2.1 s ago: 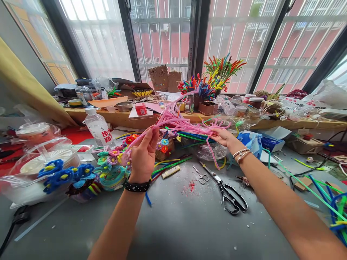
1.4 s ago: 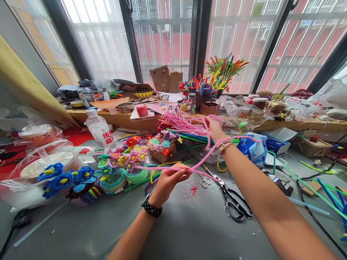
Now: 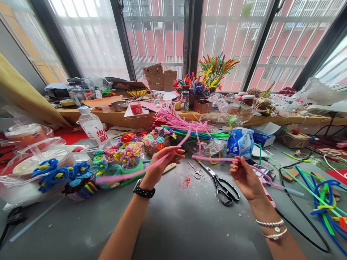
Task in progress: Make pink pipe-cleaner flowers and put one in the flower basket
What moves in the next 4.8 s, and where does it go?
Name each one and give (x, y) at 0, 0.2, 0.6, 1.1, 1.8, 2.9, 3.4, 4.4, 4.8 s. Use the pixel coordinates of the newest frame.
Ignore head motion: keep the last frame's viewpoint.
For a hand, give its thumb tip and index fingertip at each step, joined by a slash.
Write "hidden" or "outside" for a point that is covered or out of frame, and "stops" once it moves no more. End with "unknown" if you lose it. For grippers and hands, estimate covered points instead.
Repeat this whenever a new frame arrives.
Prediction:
pink pipe cleaner: (155, 165) (178, 142) (170, 186) (171, 177) (168, 175) (164, 193) (162, 191) (162, 193) (168, 190)
pink pipe cleaner: (239, 160) (223, 170) (218, 166) (216, 160) (204, 158) (218, 173) (214, 172) (223, 165) (215, 179)
left hand: (175, 154)/(180, 148) (178, 151)/(184, 148) (182, 167)/(188, 166) (176, 161)/(177, 161) (166, 156)/(166, 155) (180, 182)/(177, 186) (178, 178)/(175, 181) (182, 175)/(179, 178) (184, 174)/(184, 175)
right hand: (241, 159)/(237, 158) (230, 163)/(224, 164) (221, 166)/(217, 163) (229, 161)/(224, 160) (240, 158)/(237, 160) (268, 157)/(266, 159) (257, 155)/(258, 158) (228, 160)/(219, 157) (217, 166)/(209, 162)

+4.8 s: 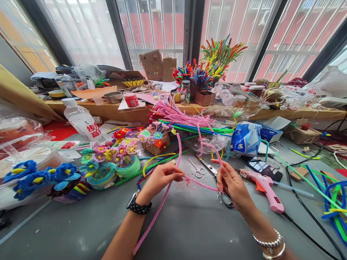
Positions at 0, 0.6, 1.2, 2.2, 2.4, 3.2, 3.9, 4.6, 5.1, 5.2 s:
pink pipe cleaner: (166, 194) (170, 187) (169, 186) (170, 203) (179, 205) (173, 204) (179, 208) (182, 212) (177, 225) (176, 224)
pink pipe cleaner: (220, 182) (201, 180) (199, 182) (196, 188) (197, 199) (201, 183) (210, 182) (210, 183) (205, 203) (206, 202)
left hand: (184, 175)/(184, 176) (184, 171)/(185, 163) (183, 170)/(183, 170) (186, 189)/(187, 188) (191, 194)/(194, 197) (191, 191)/(194, 194) (196, 200)/(199, 193) (198, 200)/(202, 201) (194, 229)/(201, 233) (194, 229)/(200, 233)
right hand: (222, 167)/(212, 162) (209, 175)/(201, 174) (204, 179)/(198, 184) (207, 192)/(215, 204) (203, 196)/(211, 206) (206, 187)/(203, 170) (208, 178)/(202, 182) (205, 181)/(198, 187) (212, 194)/(211, 198) (216, 195)/(212, 194)

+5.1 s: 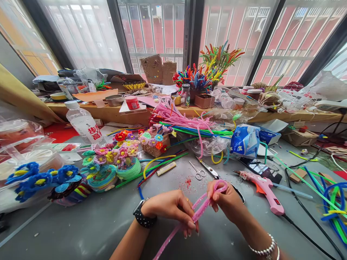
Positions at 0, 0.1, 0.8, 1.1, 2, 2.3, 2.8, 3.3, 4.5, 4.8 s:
pink pipe cleaner: (179, 226) (177, 225) (178, 217) (177, 221) (172, 197) (170, 192) (155, 169) (157, 169) (160, 169) (165, 168)
pink pipe cleaner: (206, 204) (207, 204) (209, 192) (205, 197) (176, 155) (182, 151) (177, 146) (180, 148) (184, 149) (189, 153)
large black-handled scissors: (219, 179) (219, 179) (219, 179) (219, 179) (221, 187) (234, 196) (231, 177) (220, 185) (215, 187) (216, 187)
left hand: (196, 230)/(203, 235) (195, 230)/(201, 235) (196, 212)/(199, 219) (194, 218)/(199, 223) (180, 170)/(183, 169) (178, 165)/(179, 165) (169, 160)/(169, 159) (169, 161)/(168, 161) (172, 164)/(171, 162) (175, 166)/(175, 165)
right hand: (213, 195)/(212, 199) (217, 196)/(213, 195) (219, 191)/(211, 186) (217, 182)/(210, 184) (227, 200)/(231, 198) (238, 202)/(247, 223) (242, 197)/(227, 193) (242, 205)/(222, 209) (248, 205)/(220, 214) (248, 205)/(220, 215)

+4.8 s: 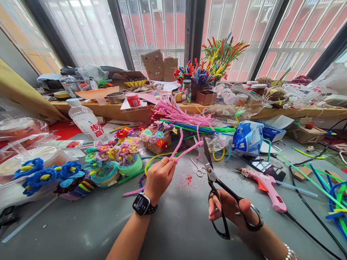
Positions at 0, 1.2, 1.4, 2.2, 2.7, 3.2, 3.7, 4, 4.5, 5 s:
pink pipe cleaner: (165, 165) (170, 167) (170, 167) (158, 163) (151, 168) (159, 167) (195, 166) (212, 176) (214, 182) (198, 181)
pink pipe cleaner: (188, 150) (197, 157) (197, 158) (181, 154) (173, 159) (174, 172) stops
large black-handled scissors: (216, 183) (224, 176) (223, 177) (239, 168) (236, 191) (240, 196) (237, 195) stops
left hand: (175, 163)/(175, 161) (178, 167)/(183, 165) (178, 168)/(182, 165) (170, 161)/(170, 160) (164, 162)/(162, 164) (169, 163)/(176, 151) (185, 175)/(187, 168) (185, 173)/(187, 177) (184, 169)/(183, 161) (180, 167)/(182, 162)
right hand: (248, 202)/(220, 211) (246, 196)/(230, 202) (246, 199)/(229, 202) (239, 177)/(239, 190) (241, 205)/(247, 205) (240, 197)/(241, 193) (217, 158)/(212, 159) (246, 153)/(243, 153) (220, 164)/(214, 163) (201, 179)/(199, 187)

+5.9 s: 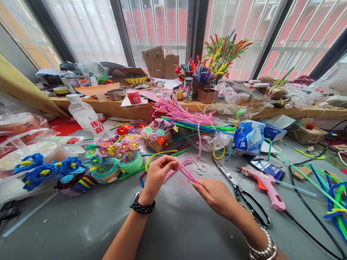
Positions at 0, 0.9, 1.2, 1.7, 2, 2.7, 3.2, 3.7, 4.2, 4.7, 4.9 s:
pink pipe cleaner: (188, 174) (189, 171) (188, 170) (186, 168) (185, 163) (178, 144) (179, 140) (190, 150) (204, 158) (203, 155) (204, 159)
large black-handled scissors: (239, 191) (239, 191) (239, 191) (234, 187) (239, 192) (226, 174) (211, 182) (223, 176) (234, 171) (229, 170) (229, 170)
left hand: (178, 162)/(178, 164) (175, 161)/(174, 163) (174, 159)/(173, 161) (170, 157)/(170, 159) (167, 154)/(166, 157) (156, 151)/(156, 153) (163, 153)/(161, 153) (169, 160)/(167, 160) (181, 168)/(179, 169) (182, 168)/(188, 165) (181, 169)/(189, 166)
right hand: (194, 184)/(199, 196) (198, 179)/(199, 189) (198, 178)/(200, 186) (225, 190)/(227, 188) (246, 207)/(243, 202) (235, 184)/(223, 179) (243, 205)/(212, 193) (259, 196)/(218, 189) (265, 191)/(229, 187) (254, 196)/(223, 187) (257, 191)/(224, 191)

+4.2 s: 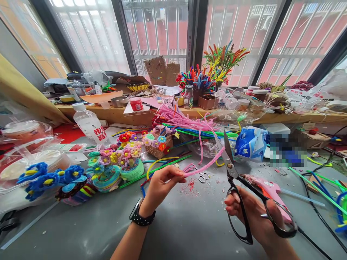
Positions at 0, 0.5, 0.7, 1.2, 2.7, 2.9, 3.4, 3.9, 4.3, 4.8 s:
pink pipe cleaner: (206, 165) (205, 162) (207, 167) (208, 161) (207, 166) (205, 168) (186, 153) (185, 151) (200, 160) (202, 169)
large black-handled scissors: (237, 181) (232, 180) (232, 180) (239, 180) (235, 184) (230, 187) (244, 186) (239, 204) (250, 215) (250, 215)
left hand: (183, 176)/(182, 178) (184, 176)/(190, 173) (183, 177)/(191, 174) (182, 175)/(188, 172) (184, 177)/(186, 178) (183, 177)/(185, 178) (173, 167)/(175, 166) (176, 167)/(176, 166) (184, 172)/(185, 175) (185, 173)/(186, 165)
right hand: (270, 201)/(233, 197) (259, 207)/(227, 197) (262, 202)/(228, 200) (271, 204)/(239, 206) (253, 213)/(235, 213) (244, 216)/(230, 215) (236, 198)/(242, 206) (243, 216)/(239, 210) (201, 161)/(198, 166) (206, 166)/(203, 168)

